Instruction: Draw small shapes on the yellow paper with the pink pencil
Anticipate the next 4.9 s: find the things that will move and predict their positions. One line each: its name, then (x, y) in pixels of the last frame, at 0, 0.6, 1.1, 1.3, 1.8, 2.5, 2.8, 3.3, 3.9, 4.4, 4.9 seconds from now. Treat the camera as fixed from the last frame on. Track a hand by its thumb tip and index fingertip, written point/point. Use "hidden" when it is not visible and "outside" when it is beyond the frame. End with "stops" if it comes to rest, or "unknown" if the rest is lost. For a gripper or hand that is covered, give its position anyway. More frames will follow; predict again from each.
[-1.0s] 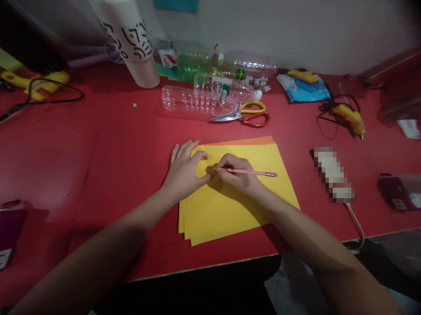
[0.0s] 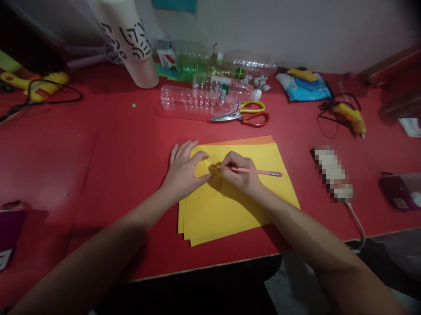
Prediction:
pink pencil: (250, 171) (253, 169) (252, 170) (252, 172) (249, 175) (264, 162) (251, 174) stops
right hand: (220, 166)/(226, 171) (223, 166)/(229, 169) (223, 167)/(229, 170) (221, 169)/(227, 173) (219, 173)/(225, 176) (229, 155)/(234, 162) (223, 170)/(225, 168) (218, 175)/(223, 177) (218, 175)/(224, 178) (218, 170)/(223, 174) (220, 173)/(226, 175)

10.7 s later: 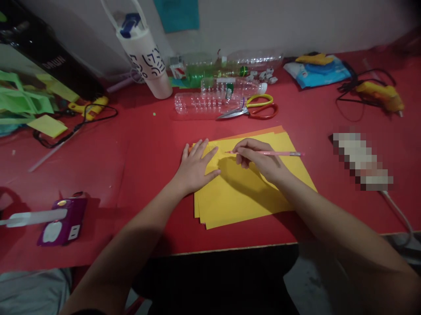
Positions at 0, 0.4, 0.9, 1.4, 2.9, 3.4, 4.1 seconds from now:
pink pencil: (264, 153) (257, 157) (253, 167) (255, 165) (252, 164) (252, 164) (257, 164)
right hand: (236, 152)/(234, 152) (224, 159)/(233, 160) (226, 168)/(229, 167) (226, 169)/(229, 170) (224, 165)/(229, 168) (225, 165)/(229, 167) (230, 168)/(233, 169)

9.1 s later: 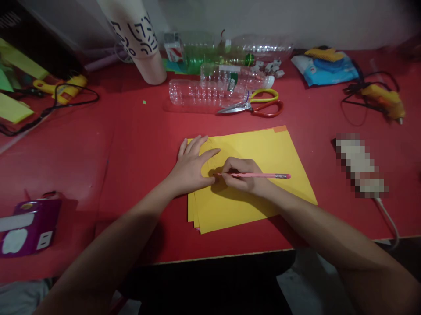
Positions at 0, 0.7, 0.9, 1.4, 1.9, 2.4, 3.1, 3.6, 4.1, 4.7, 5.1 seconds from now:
pink pencil: (253, 175) (256, 168) (271, 157) (265, 161) (257, 171) (255, 170) (255, 168) (256, 168) (260, 168) (258, 169) (253, 171)
left hand: (216, 177)/(219, 152) (216, 178)/(219, 152) (217, 177)/(217, 147) (218, 174)/(212, 141) stops
right hand: (223, 176)/(228, 177) (224, 171)/(229, 172) (235, 154)/(241, 159) (229, 161)/(232, 158) (226, 171)/(230, 173) (224, 172)/(229, 175) (224, 166)/(228, 170) (225, 167)/(230, 170) (229, 171)/(233, 172) (226, 171)/(231, 173) (222, 170)/(227, 173)

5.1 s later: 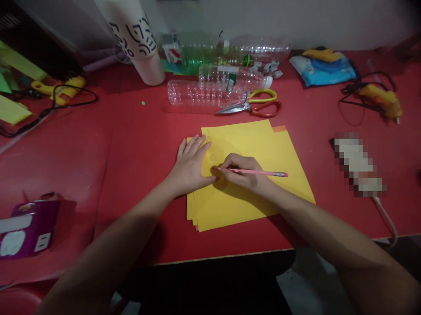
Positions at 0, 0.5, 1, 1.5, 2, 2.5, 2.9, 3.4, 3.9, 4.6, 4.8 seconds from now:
pink pencil: (252, 171) (251, 173) (256, 171) (258, 171) (255, 174) (253, 177) (264, 161) (255, 171) (259, 171) (256, 169) (257, 173)
left hand: (216, 176)/(212, 144) (216, 176)/(212, 144) (216, 176)/(212, 144) (216, 176)/(212, 144) (216, 176)/(212, 144) (215, 176)/(211, 144) (218, 177)/(215, 146) (216, 175)/(213, 146) (215, 173)/(216, 147) (217, 173)/(217, 154) (217, 176)/(220, 155)
right hand: (221, 170)/(226, 173) (221, 171)/(224, 173) (223, 169)/(229, 172) (226, 168)/(232, 171) (224, 173)/(229, 176) (223, 176)/(226, 177) (229, 155)/(233, 160) (227, 166)/(224, 165) (228, 164)/(227, 165) (224, 171)/(228, 173) (225, 174)/(227, 173)

